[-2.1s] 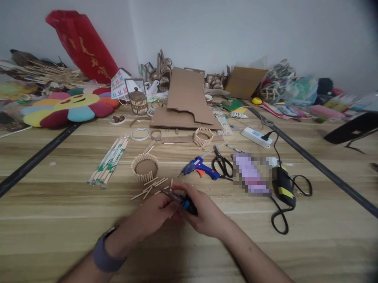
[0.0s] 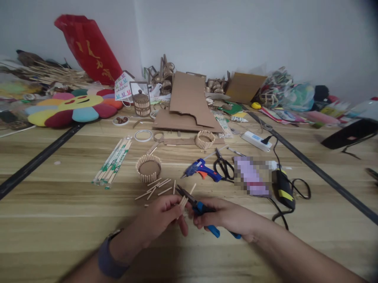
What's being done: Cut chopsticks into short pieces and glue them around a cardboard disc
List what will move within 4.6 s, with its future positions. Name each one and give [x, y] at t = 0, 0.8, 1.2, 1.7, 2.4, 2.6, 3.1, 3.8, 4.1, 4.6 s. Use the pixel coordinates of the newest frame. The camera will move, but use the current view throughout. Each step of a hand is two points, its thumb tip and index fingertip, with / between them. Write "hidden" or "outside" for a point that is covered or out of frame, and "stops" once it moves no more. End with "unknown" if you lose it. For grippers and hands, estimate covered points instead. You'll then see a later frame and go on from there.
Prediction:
blue-handled pliers: [197, 206] [196, 206] [196, 205] [195, 204] [194, 205] [196, 201] [188, 192] [188, 193] [202, 197] [194, 195]
wooden chopstick lengths: [187, 199] [185, 200] [185, 199] [184, 199] [184, 199] [178, 191] [180, 195] [184, 201] [186, 205] [180, 197]
left hand: [190, 205]/[192, 216] [192, 205]/[190, 218] [190, 203]/[188, 215] [188, 201]/[188, 213] [190, 200]/[187, 214] [181, 191]/[182, 203] [176, 199]/[184, 199] [177, 202]/[181, 208] [185, 203]/[180, 219] [188, 194]/[186, 208]
right hand: [199, 226]/[194, 219] [199, 225]/[195, 218] [195, 220]/[195, 216] [198, 226]/[189, 216] [195, 223]/[189, 215] [194, 216]/[190, 210] [193, 200]/[185, 193] [190, 201]/[186, 198] [191, 207]/[196, 208] [185, 203]/[184, 201]

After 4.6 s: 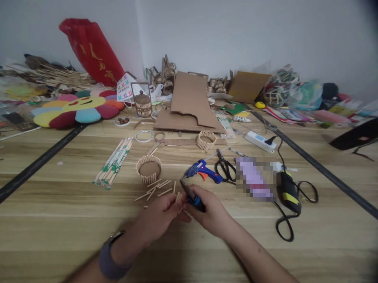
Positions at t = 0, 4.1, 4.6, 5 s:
blue-handled pliers: [193, 197] [245, 146] stops
blue hot glue gun: [200, 168] [201, 163] [210, 160] [211, 158]
pile of short chopstick pieces: [155, 189] [155, 189] [167, 197] [169, 196]
left hand: [187, 196]/[186, 210] [173, 239]/[178, 219] [162, 215]/[163, 192] [167, 214]/[167, 191]
right hand: [184, 205]/[183, 203] [213, 170]/[210, 170] [221, 166]/[215, 160] [224, 167]/[219, 159]

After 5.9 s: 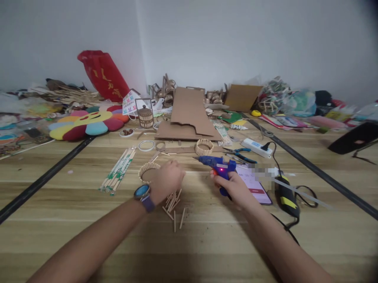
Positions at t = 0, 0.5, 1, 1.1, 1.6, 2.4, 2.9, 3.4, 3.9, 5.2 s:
blue hot glue gun: [219, 166] [221, 172] [213, 179] [212, 179] [213, 178] [215, 178] [200, 198] [209, 192] [204, 211] [200, 211]
cardboard disc rimmed with sticks: [149, 172] [149, 172] [155, 176] [155, 177] [156, 219] [173, 191] [154, 195] [172, 190] stops
pile of short chopstick pieces: [172, 204] [172, 204] [172, 204] [172, 204] [172, 204] [180, 177] [175, 173] stops
left hand: [182, 173]/[179, 172] [182, 167]/[181, 161] [158, 184]/[157, 158] [159, 185]/[158, 160] [154, 232]/[158, 193] [171, 203]/[175, 185] [149, 207]/[146, 210] [170, 206]/[173, 186] [173, 207]/[170, 176] [174, 208]/[168, 174]
right hand: [208, 175]/[210, 177] [211, 182]/[211, 181] [206, 186]/[206, 187] [205, 188]/[204, 188] [206, 187]/[206, 188] [206, 187]/[207, 187] [200, 217]/[197, 213] [201, 204]/[198, 201] [196, 220]/[203, 217] [192, 219]/[203, 220]

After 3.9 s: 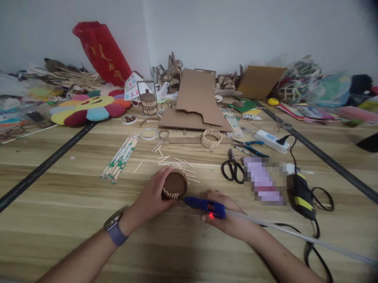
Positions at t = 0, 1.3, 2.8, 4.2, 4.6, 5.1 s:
blue hot glue gun: [208, 208] [204, 207] [219, 165] [213, 167] stops
right hand: [199, 216]/[207, 213] [194, 214]/[207, 215] [223, 169]/[221, 172] [186, 199]/[183, 200] [185, 196]/[180, 200] [180, 192]/[180, 196]

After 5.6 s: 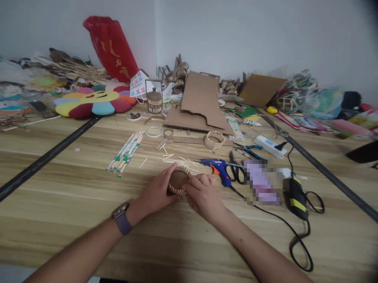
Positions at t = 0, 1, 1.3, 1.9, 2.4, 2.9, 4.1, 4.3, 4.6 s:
blue hot glue gun: [217, 167] [217, 167] [217, 165] [217, 166] [222, 161] [219, 173] [205, 193] stops
left hand: [178, 195]/[178, 162] [178, 196]/[177, 163] [179, 198]/[178, 163] [178, 191]/[179, 163] [175, 190]/[176, 163] [173, 188]/[175, 162] stops
right hand: [186, 190]/[182, 191] [193, 184]/[190, 175] [223, 166]/[225, 169] [218, 173]/[222, 172] [225, 171]/[226, 168] [214, 186]/[214, 186] [197, 199]/[200, 201] stops

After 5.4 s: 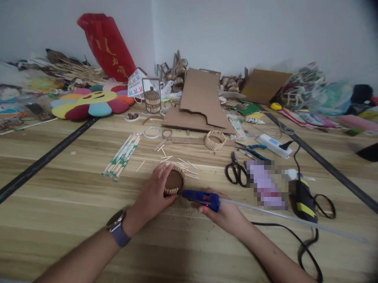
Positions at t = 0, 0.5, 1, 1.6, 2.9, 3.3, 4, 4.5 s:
blue hot glue gun: [204, 199] [204, 199] [213, 190] [212, 161] stops
right hand: [196, 206]/[199, 206] [196, 206]/[200, 206] [204, 195]/[204, 192] [218, 164]/[217, 164] [186, 192]/[182, 192] [182, 192]/[180, 194] stops

